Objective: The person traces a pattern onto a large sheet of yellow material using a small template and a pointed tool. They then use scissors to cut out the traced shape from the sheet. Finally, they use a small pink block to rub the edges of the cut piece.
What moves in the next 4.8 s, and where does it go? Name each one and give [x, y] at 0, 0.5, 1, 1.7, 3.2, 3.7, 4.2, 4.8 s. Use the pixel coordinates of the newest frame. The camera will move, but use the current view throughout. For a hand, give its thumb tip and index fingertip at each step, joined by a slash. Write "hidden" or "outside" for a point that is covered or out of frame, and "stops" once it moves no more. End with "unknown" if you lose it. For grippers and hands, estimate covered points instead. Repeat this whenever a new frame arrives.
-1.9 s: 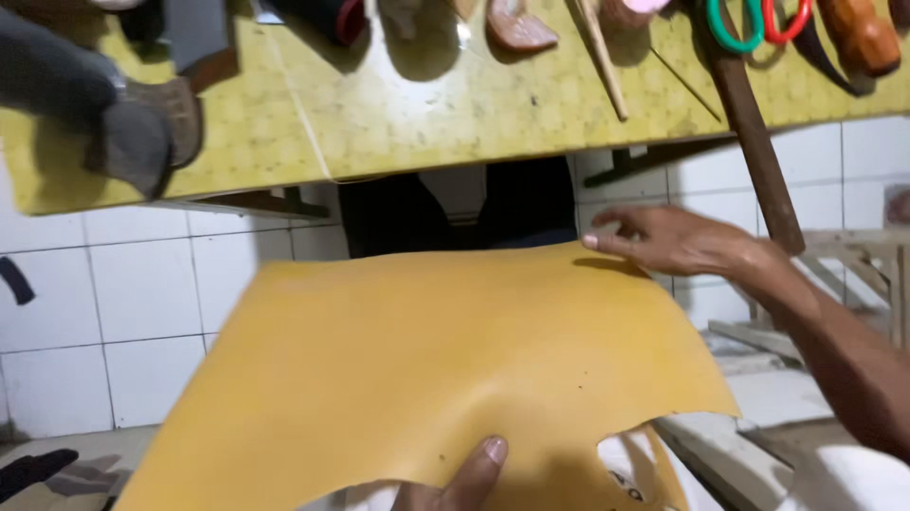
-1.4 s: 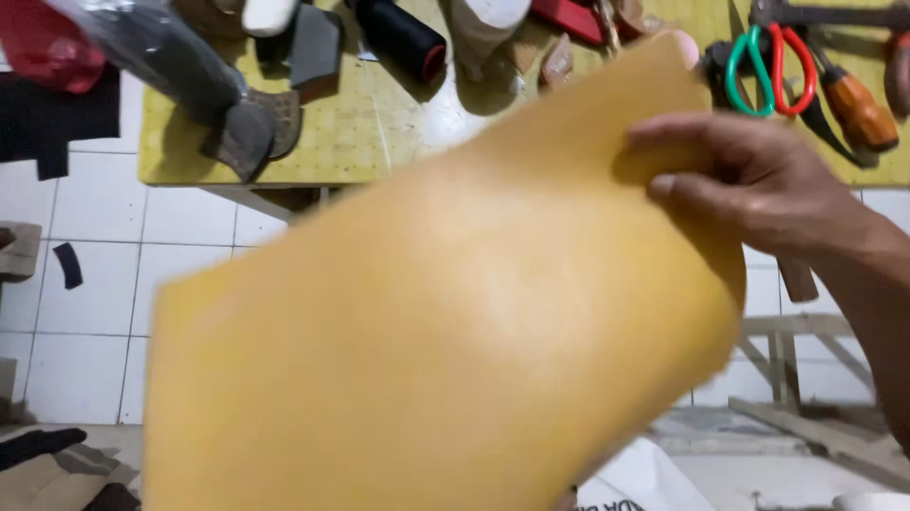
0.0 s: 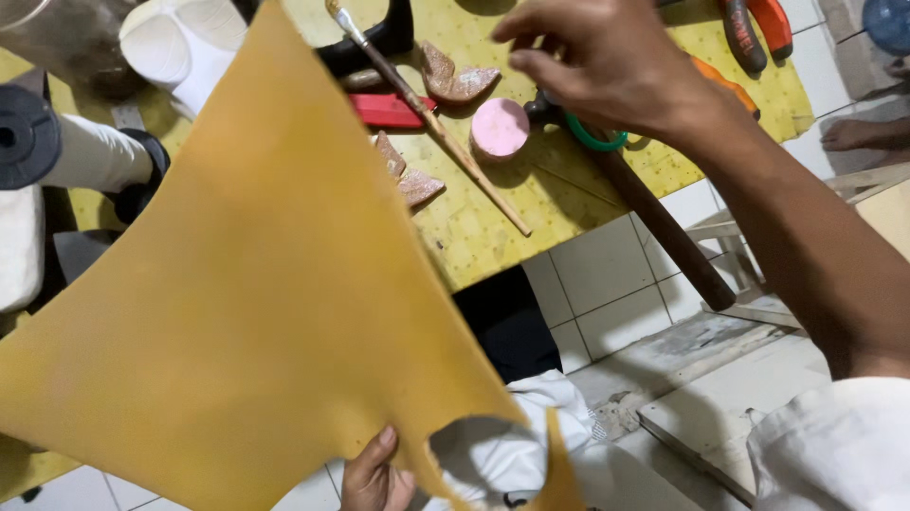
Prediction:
large yellow rubber sheet: [242, 305] [183, 334] [189, 337] [193, 326] [263, 315] [282, 278] [295, 282] [302, 290]
small V-shaped textured template: hidden hidden hidden hidden hidden hidden [631, 143] [566, 242]
left hand: [388, 439]/[387, 397] [315, 436]/[353, 415] [322, 429]/[368, 410] [330, 425]/[393, 406] [411, 421]/[399, 381] [427, 394]/[428, 381] [427, 360]/[435, 354] [424, 368]/[425, 351]
right hand: [516, 59]/[500, 43] [433, 19]/[448, 34] [512, 32]/[566, 44] [683, 56]/[671, 38] unknown

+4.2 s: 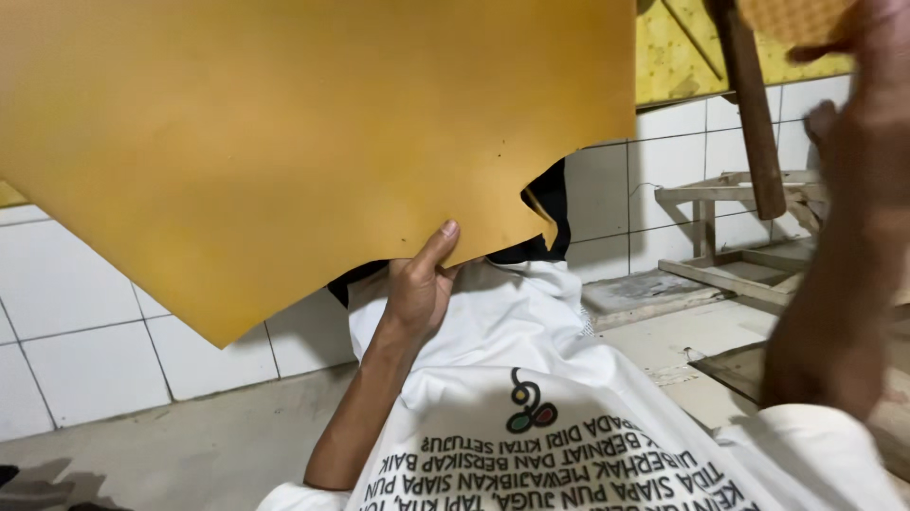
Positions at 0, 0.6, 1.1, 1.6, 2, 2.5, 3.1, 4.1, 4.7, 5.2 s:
large yellow rubber sheet: [320, 106] [331, 115] [329, 131] [320, 146] [332, 150] [331, 152] [334, 157] [334, 158] [321, 136] [306, 128]
small V-shaped textured template: [796, 20] [680, 124] [618, 150] [511, 220] [477, 237] [470, 241] [470, 248] [468, 248] [457, 247] [455, 252]
left hand: [455, 237]/[463, 233] [455, 242]/[457, 226] [452, 258]/[445, 287] [446, 265]/[452, 249] [452, 260]/[460, 235] [446, 263]/[457, 241] [456, 271]/[447, 242] [450, 275]/[443, 248] [457, 252]/[446, 229] [447, 260]/[439, 247]
right hand: [831, 134]/[834, 50] [705, 136]/[692, 116] [623, 140]/[628, 133] [530, 218]/[568, 151] [492, 218]/[504, 169] [502, 215]/[493, 175] [529, 216]/[526, 188] [494, 239]/[494, 188] [490, 242]/[492, 187] [675, 75]/[683, 64]

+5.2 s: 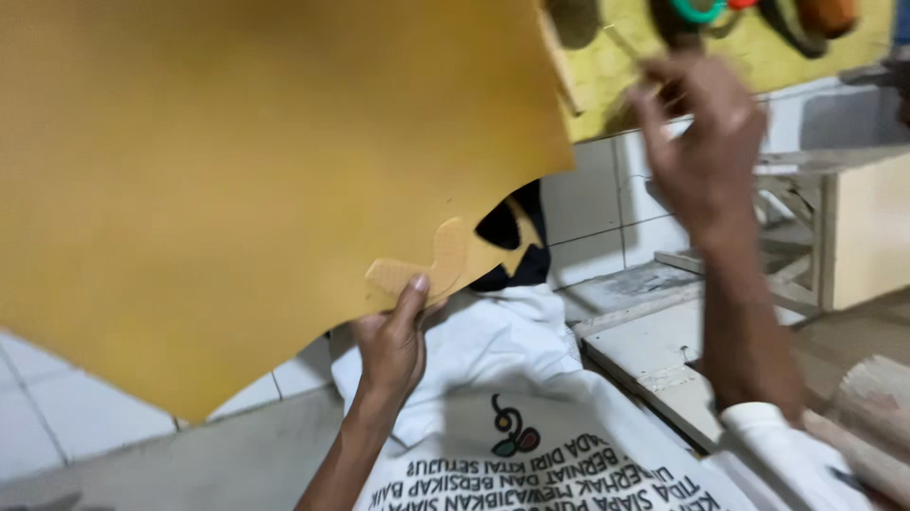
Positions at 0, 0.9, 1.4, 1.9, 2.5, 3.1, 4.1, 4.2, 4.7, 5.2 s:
large yellow rubber sheet: [270, 163] [285, 188] [276, 194] [294, 191] [292, 198] [287, 201] [296, 196] [291, 200] stops
small V-shaped textured template: [431, 277] [443, 274] [432, 276] [440, 277] [418, 284] [414, 289] [427, 284] stops
thin yellow pointed tracing tool: [640, 60] [642, 42] [571, 134] [471, 264] [400, 274] [402, 277] [420, 262] [415, 268] [439, 264] [448, 253]
left hand: [424, 286]/[415, 273] [431, 285]/[443, 275] [420, 288]/[430, 278] [431, 281]/[432, 331] [431, 291]/[436, 297] [429, 291]/[434, 288] [434, 295]/[410, 329] [427, 297]/[430, 292] [423, 285]/[439, 288] [421, 283]/[436, 276]
right hand: [637, 93]/[643, 82] [663, 63]/[654, 41] [730, 58]/[706, 92] [443, 281]/[426, 264] [383, 291]/[374, 284] [384, 290]/[373, 284] [426, 258]/[392, 270] [407, 265]/[389, 275] [444, 266]/[414, 275] [451, 268]/[429, 264]

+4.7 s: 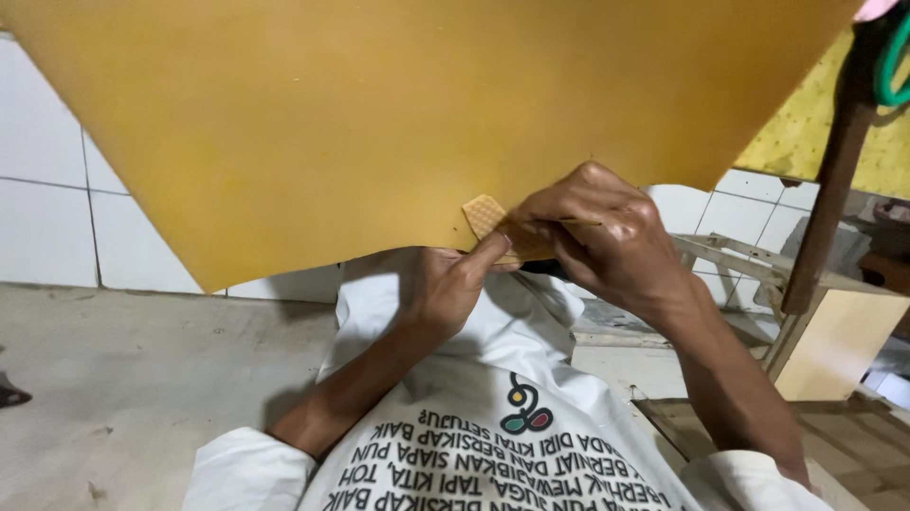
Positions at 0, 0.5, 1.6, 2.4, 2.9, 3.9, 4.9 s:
thin yellow pointed tracing tool: [555, 220] [563, 213] [607, 275] [565, 209] [555, 217] [579, 210] [592, 206]
left hand: [516, 235]/[525, 245] [513, 233]/[525, 232] [511, 238]/[502, 212] [511, 238]/[514, 261] [510, 242]/[517, 264] [513, 239]/[517, 268] [513, 240]/[516, 278]
right hand: [552, 224]/[526, 221] [555, 229]/[537, 217] [577, 268]/[562, 243] [545, 228]/[534, 218] [555, 227]/[542, 217] [559, 222]/[554, 212] [572, 208]/[566, 206]

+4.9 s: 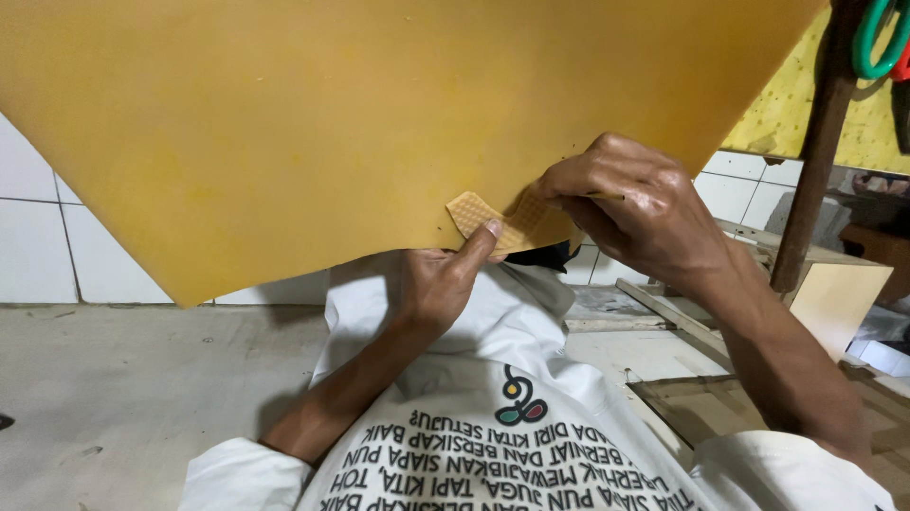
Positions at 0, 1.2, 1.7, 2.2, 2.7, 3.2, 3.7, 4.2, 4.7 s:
thin yellow pointed tracing tool: [577, 196] [557, 230] [541, 218] [541, 217] [543, 218] [628, 215] [592, 202] [597, 204] [613, 207]
left hand: [499, 234]/[504, 272] [496, 239]/[481, 206] [507, 242]/[478, 200] [507, 238]/[490, 207] [511, 239]/[495, 206] [511, 240]/[514, 237] [512, 241]/[512, 232] [514, 237]/[513, 241] [512, 237]/[514, 233]
right hand: [557, 199]/[550, 197] [543, 243]/[536, 242] [535, 237]/[526, 238] [536, 234]/[527, 239] [536, 240]/[526, 243] [622, 233]/[604, 212] [575, 215]/[567, 206] [575, 218]/[569, 207] [592, 223]/[583, 205]

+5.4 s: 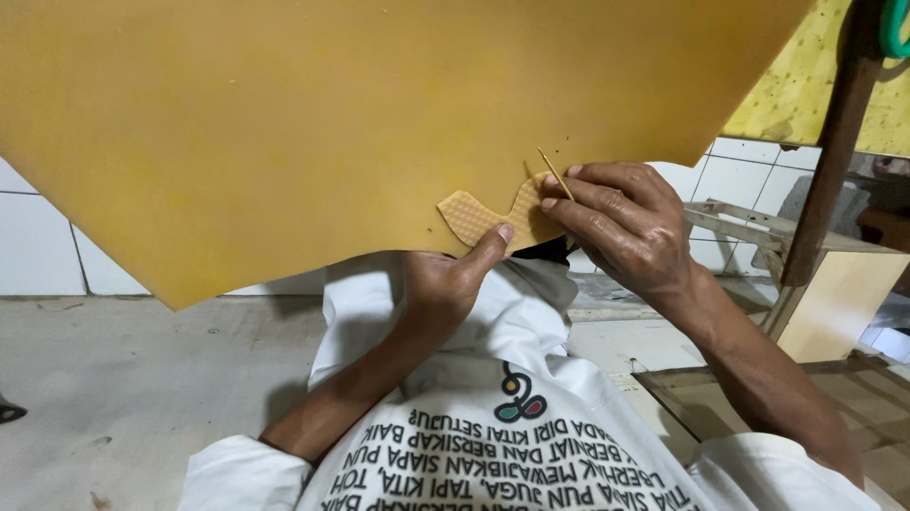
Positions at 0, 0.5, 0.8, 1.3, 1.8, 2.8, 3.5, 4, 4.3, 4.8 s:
thin yellow pointed tracing tool: [566, 190] [566, 185] [627, 193] [603, 183] [619, 187] [612, 200] [617, 201] [597, 215] [560, 225] [533, 248]
left hand: [514, 236]/[487, 189] [511, 236]/[483, 190] [510, 233]/[508, 229] [511, 236]/[510, 245] [510, 238]/[507, 218] [510, 233]/[503, 262] [510, 234]/[514, 233] [511, 232]/[514, 228] [511, 233]/[517, 241] [510, 241]/[487, 199]
right hand: [553, 216]/[547, 216] [557, 209]/[550, 213] [617, 210]/[600, 193] [583, 194]/[573, 188] [598, 196]/[593, 191] [599, 210]/[590, 201] [603, 206]/[601, 200] [578, 234]/[573, 225] [566, 249]/[557, 241] [547, 269]/[534, 266]

